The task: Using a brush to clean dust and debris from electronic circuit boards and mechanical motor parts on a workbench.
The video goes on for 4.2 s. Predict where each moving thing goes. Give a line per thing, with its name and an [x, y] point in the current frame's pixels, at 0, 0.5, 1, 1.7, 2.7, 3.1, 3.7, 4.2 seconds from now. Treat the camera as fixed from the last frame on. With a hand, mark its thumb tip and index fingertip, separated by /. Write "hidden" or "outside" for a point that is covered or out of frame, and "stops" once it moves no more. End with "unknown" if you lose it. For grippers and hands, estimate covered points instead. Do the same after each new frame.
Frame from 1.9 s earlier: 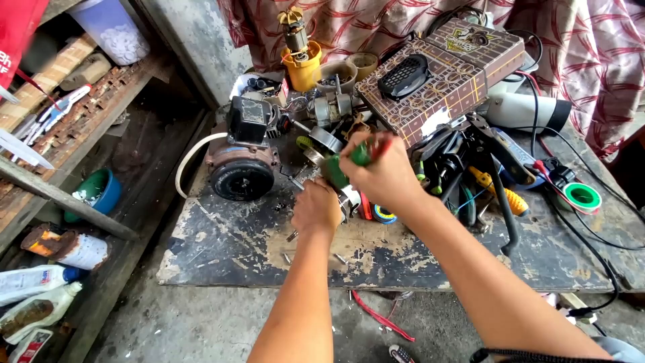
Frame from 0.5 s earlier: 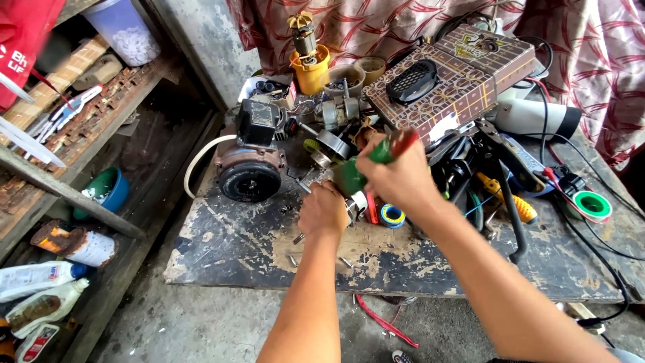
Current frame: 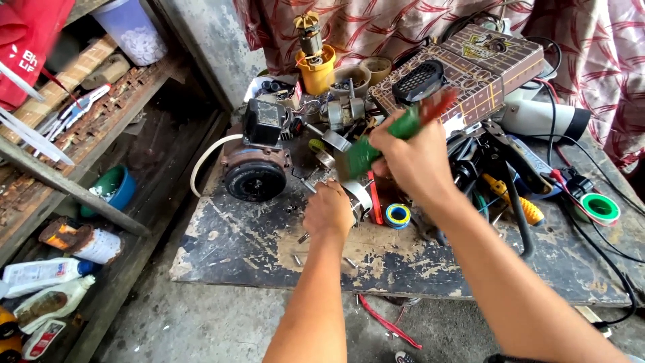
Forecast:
green and red paintbrush: [391, 136] [381, 150] [374, 160] [380, 145] [383, 155] [376, 153] [376, 142] [371, 146]
right hand: [374, 143]/[368, 143] [369, 156]/[368, 161] [366, 164]/[361, 166] [367, 155]/[367, 158] [376, 159]/[373, 165] [370, 158]/[367, 162] [365, 146]/[361, 148] [361, 151]/[357, 158]

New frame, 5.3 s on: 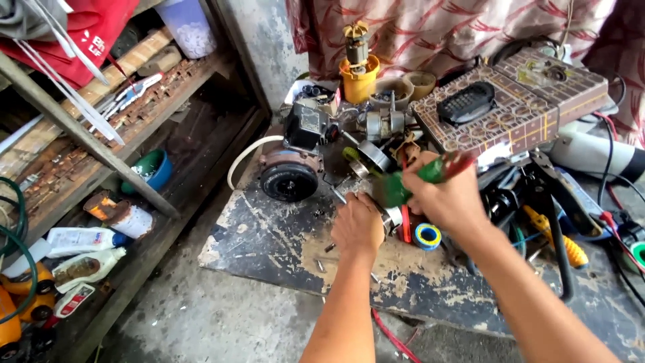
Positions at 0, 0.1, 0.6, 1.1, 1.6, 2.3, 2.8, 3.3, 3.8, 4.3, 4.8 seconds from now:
green and red paintbrush: [420, 178] [429, 165] [428, 177] [453, 196] [418, 271] [416, 265] [416, 265] [420, 265] [424, 265] stops
left hand: [361, 193]/[360, 205] [360, 194]/[359, 205] [361, 195]/[359, 205] [362, 201]/[361, 208] [367, 198]/[365, 196] [371, 247]/[355, 199] [377, 232]/[357, 188] [382, 236]/[358, 192] stops
right hand: [410, 182]/[407, 181] [414, 168]/[410, 173] [416, 178]/[413, 182] [433, 193]/[431, 194] [405, 273]/[406, 256] [412, 271]/[407, 251] [420, 275]/[408, 250] [421, 275]/[410, 253] [415, 272]/[405, 255] [415, 259]/[405, 258] [415, 259]/[405, 259]

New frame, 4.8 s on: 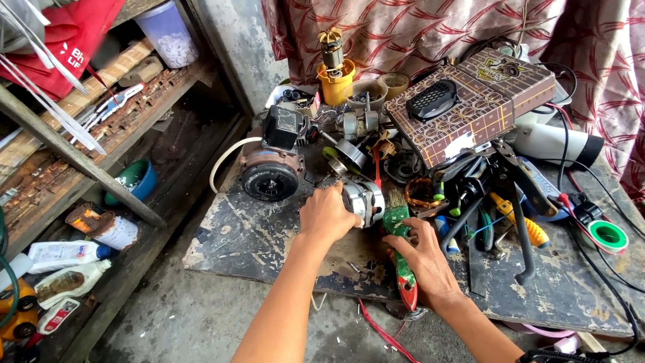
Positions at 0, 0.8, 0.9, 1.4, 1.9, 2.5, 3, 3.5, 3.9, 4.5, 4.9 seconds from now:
green and red paintbrush: [401, 250] [400, 249] [400, 249] [400, 249] [443, 230] [445, 208] [441, 219] [442, 213] [431, 219] [443, 204] [423, 204]
left hand: [361, 224]/[337, 182] [362, 223]/[337, 182] [360, 223]/[337, 181] [360, 223]/[337, 182] [361, 224]/[343, 201] [349, 217]/[345, 203] [362, 223]/[344, 199] [352, 217]/[346, 203] [349, 217]/[346, 202] [351, 217]/[346, 206] [354, 222]/[345, 204]
right hand: [391, 245]/[383, 246] [390, 241]/[382, 243] [388, 236]/[387, 234] [391, 244]/[382, 246] [440, 221]/[436, 213] [437, 205]/[435, 189] [433, 220]/[429, 209] [433, 213]/[429, 201] [425, 219]/[418, 207] [433, 205]/[429, 193] [415, 203]/[412, 194]

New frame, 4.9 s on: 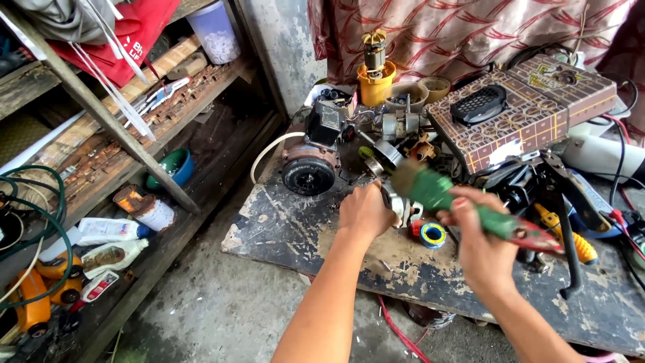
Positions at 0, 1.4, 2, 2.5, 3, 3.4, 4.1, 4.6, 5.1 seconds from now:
green and red paintbrush: [466, 208] [483, 199] [485, 197] [472, 207] [495, 199] [492, 204] [493, 199] [471, 208] [499, 195]
left hand: [389, 221]/[381, 203] [384, 217]/[381, 211] [384, 219]/[377, 185] [387, 216]/[382, 204] [385, 217]/[383, 203] [386, 218]/[382, 204] [388, 218]/[382, 206] [387, 218]/[381, 203] [382, 219]/[378, 184]
right hand: [457, 205]/[454, 196] [472, 199]/[467, 190] [477, 189]/[471, 187] [462, 206]/[457, 194] [484, 191]/[478, 186] [480, 197]/[475, 193] [481, 193]/[476, 189] [462, 208]/[452, 197] [486, 189]/[483, 184]

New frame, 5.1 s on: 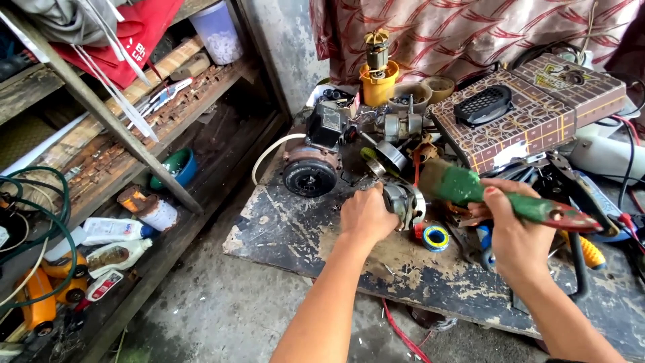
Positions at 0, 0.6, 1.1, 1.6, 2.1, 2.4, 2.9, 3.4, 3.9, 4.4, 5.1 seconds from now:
green and red paintbrush: [501, 198] [484, 207] [493, 196] [461, 206] [491, 189] [481, 196] [483, 195] [467, 204] [488, 190] [464, 206] [470, 208]
left hand: [383, 221]/[379, 186] [383, 217]/[381, 200] [387, 220]/[381, 205] [390, 220]/[379, 194] [386, 217]/[382, 205] [386, 219]/[381, 208] [395, 222]/[382, 195] [389, 218]/[380, 191] [385, 220]/[378, 194] [386, 219]/[381, 203] [388, 217]/[379, 189]
right hand: [488, 191]/[485, 186] [474, 207]/[467, 200] [481, 188]/[477, 184] [447, 203]/[438, 199] [480, 184]/[480, 181] [472, 194]/[473, 193] [474, 187]/[469, 188] [456, 200]/[452, 200] [478, 182]/[474, 182] [451, 203]/[443, 198] [458, 205]/[452, 203]

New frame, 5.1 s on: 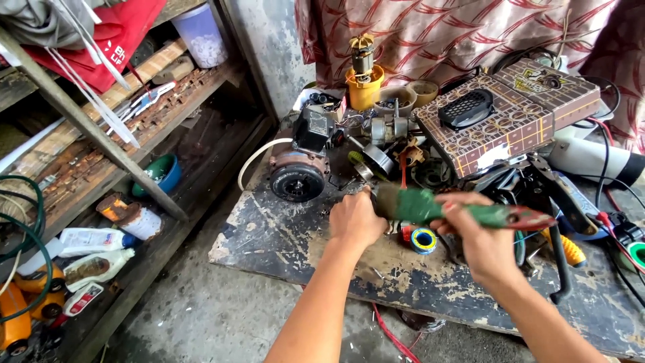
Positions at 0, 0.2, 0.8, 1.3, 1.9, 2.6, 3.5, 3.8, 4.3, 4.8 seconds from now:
green and red paintbrush: [457, 210] [481, 196] [455, 206] [481, 188] [448, 205] [442, 199] [428, 196] [428, 193] [443, 180] [431, 190]
left hand: [377, 220]/[367, 193] [371, 223]/[368, 200] [376, 221]/[371, 210] [374, 221]/[371, 207] [380, 223]/[369, 197] [381, 219]/[371, 199] [383, 219]/[375, 199] [383, 220]/[374, 198] [384, 221]/[377, 201] [385, 222]/[377, 208]
right hand: [445, 207]/[439, 206] [471, 191]/[471, 189] [443, 209]/[438, 200] [469, 187]/[472, 184] [440, 197]/[433, 195] [427, 198]/[423, 190] [411, 195]/[405, 188] [412, 195]/[401, 189] [425, 180]/[414, 176] [421, 192]/[412, 190]

